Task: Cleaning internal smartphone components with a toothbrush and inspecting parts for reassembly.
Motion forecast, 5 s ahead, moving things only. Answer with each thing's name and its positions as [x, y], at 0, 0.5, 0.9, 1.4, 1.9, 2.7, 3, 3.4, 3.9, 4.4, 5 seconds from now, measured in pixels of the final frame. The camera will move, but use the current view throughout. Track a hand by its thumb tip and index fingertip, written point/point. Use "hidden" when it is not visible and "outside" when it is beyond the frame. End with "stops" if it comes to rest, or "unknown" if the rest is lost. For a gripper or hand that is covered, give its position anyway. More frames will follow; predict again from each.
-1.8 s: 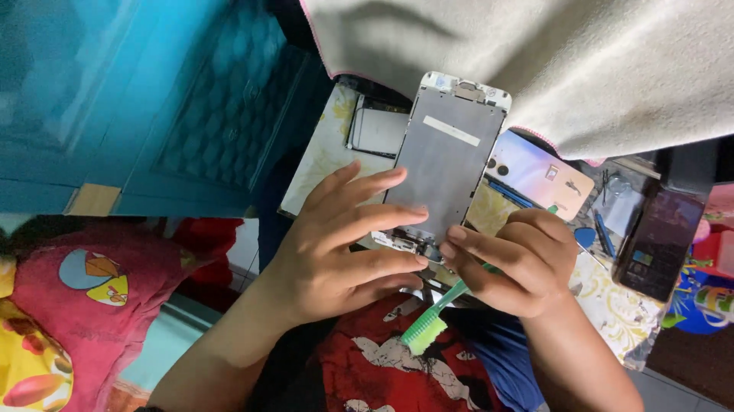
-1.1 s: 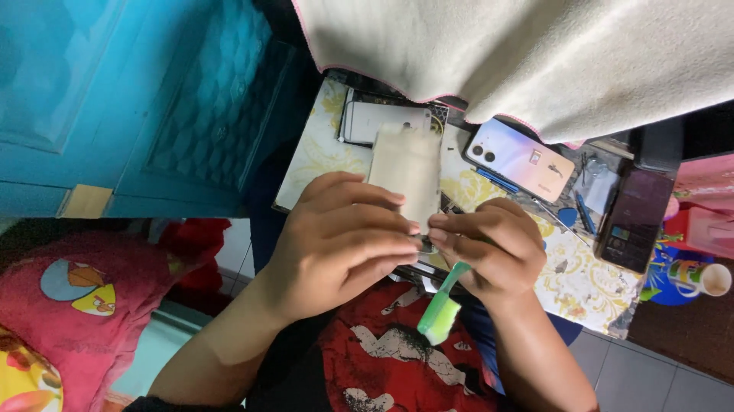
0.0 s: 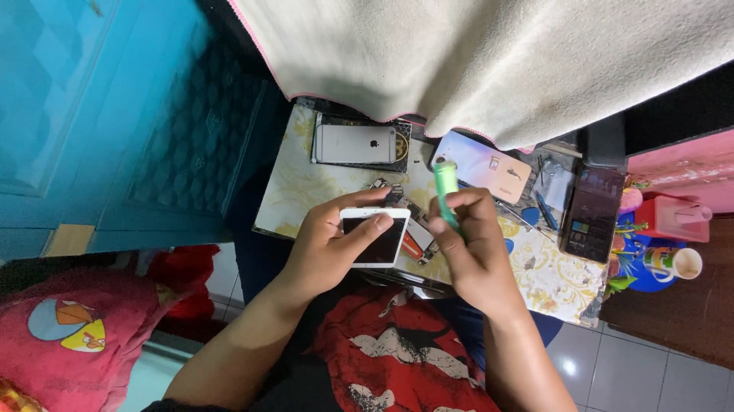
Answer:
white phone screen assembly: [375, 238] [371, 240] [359, 247] [356, 253] [355, 253] [356, 252] [349, 250] [350, 253] [357, 255] [354, 243] [361, 238]
green toothbrush: [452, 215] [443, 216] [438, 206] [423, 211] [451, 203] [429, 214] [448, 208] [439, 213] [433, 206] [451, 212] [469, 195]
left hand: [393, 222]/[393, 194] [387, 224]/[388, 193] [371, 227]/[377, 197] [364, 234]/[370, 205] [366, 233]/[374, 204] [367, 232]/[373, 202] [360, 228]/[367, 199] [359, 232]/[364, 202] [366, 235]/[370, 202] [370, 231]/[376, 204] [372, 233]/[381, 207]
right hand: [434, 220]/[441, 203] [456, 208]/[437, 211] [447, 204]/[440, 209] [425, 205]/[421, 214] [457, 199]/[446, 209] [431, 205]/[425, 208] [448, 204]/[437, 209] [437, 209]/[431, 212] [431, 205]/[428, 207] [453, 210]/[440, 207] [464, 196]/[461, 197]

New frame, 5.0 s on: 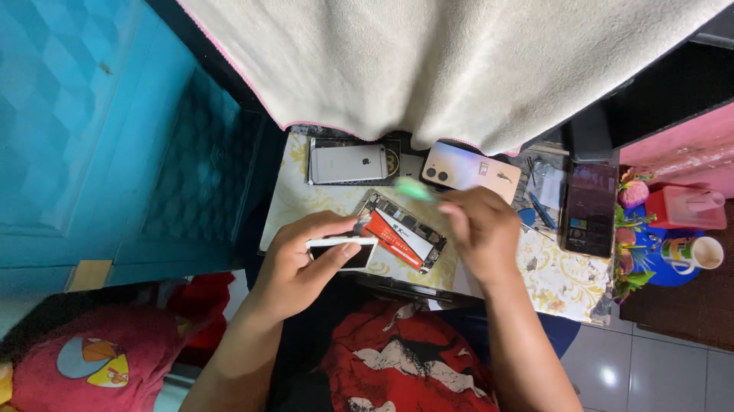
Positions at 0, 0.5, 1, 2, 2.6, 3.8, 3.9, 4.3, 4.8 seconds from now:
white phone screen assembly: [344, 252] [360, 222] [398, 223] [411, 198] [391, 209] [373, 203] [372, 206] [371, 209] [366, 225]
green toothbrush: [443, 201] [474, 233] [489, 230] stops
left hand: [355, 246]/[360, 220] [402, 262]/[414, 267] [414, 275]/[434, 294] [381, 257]/[383, 234] [376, 257]/[366, 216] [373, 251]/[358, 224] [372, 252]/[358, 225] [366, 241]/[356, 211] [359, 188]/[360, 180]
right hand: [442, 203]/[442, 203] [473, 237]/[478, 225] [427, 237]/[414, 252] [437, 214]/[418, 225] [424, 218]/[423, 256] [416, 237]/[392, 222] [413, 235]/[391, 224] [409, 240]/[393, 230] [406, 246]/[390, 237]

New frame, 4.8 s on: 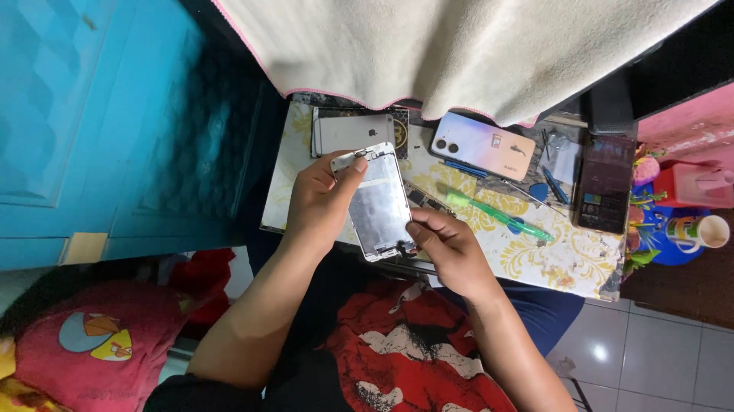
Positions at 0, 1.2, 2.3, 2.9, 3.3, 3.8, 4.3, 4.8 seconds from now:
white phone screen assembly: [375, 204] [373, 205] [361, 211] [346, 200] [354, 192] [353, 198] stops
opened phone body with orange battery: [417, 201] [417, 201] [417, 201] [438, 194] [453, 186] [458, 189] [454, 185] [464, 183]
left hand: [370, 163]/[371, 155] [335, 175]/[338, 171] [381, 258]/[372, 192] [335, 221]/[367, 193] [349, 213]/[383, 184] [345, 219]/[385, 185] [344, 221]/[386, 177] [344, 218]/[382, 181]
right hand: [416, 227]/[400, 217] [449, 205]/[416, 200] [400, 217]/[405, 199] [427, 225]/[423, 217] [430, 220]/[430, 208] [430, 221]/[433, 210] [394, 213]/[396, 195] [393, 219]/[398, 203]

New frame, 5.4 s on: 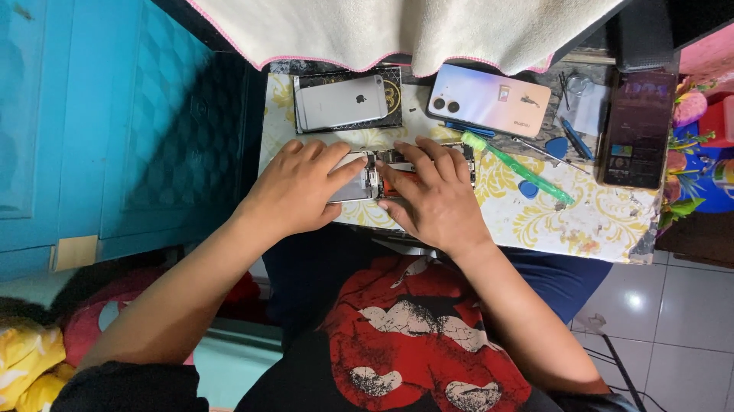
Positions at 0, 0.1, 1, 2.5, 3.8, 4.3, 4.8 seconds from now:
left hand: [336, 200]/[360, 162] [344, 202]/[360, 160] [338, 201]/[367, 159] [339, 203]/[373, 161] [338, 205]/[372, 159] [339, 198]/[376, 139] [353, 198]/[363, 153]
right hand: [376, 199]/[379, 165] [375, 201]/[381, 167] [379, 198]/[387, 172] [407, 170]/[412, 171] [404, 174]/[408, 173] [382, 190]/[386, 159] [386, 188]/[381, 156]

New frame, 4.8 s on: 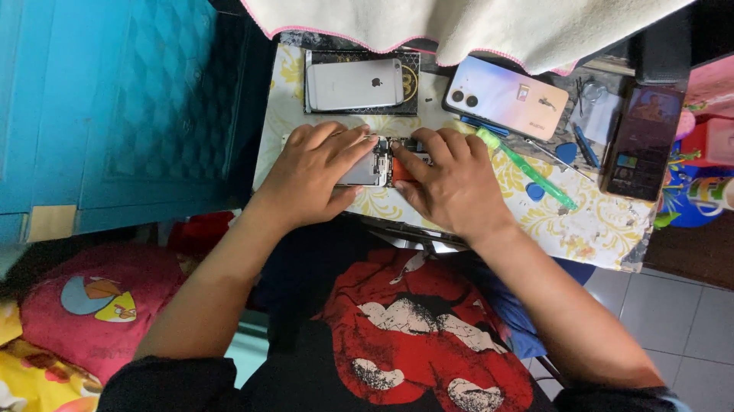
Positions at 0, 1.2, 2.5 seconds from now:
white phone screen assembly: [347, 165] [336, 159] [333, 159]
left hand: [361, 185]/[376, 139] [390, 190]/[374, 155] [399, 203]/[390, 149]
right hand: [396, 178]/[393, 144] [393, 188]/[398, 148] [392, 189]/[412, 161]

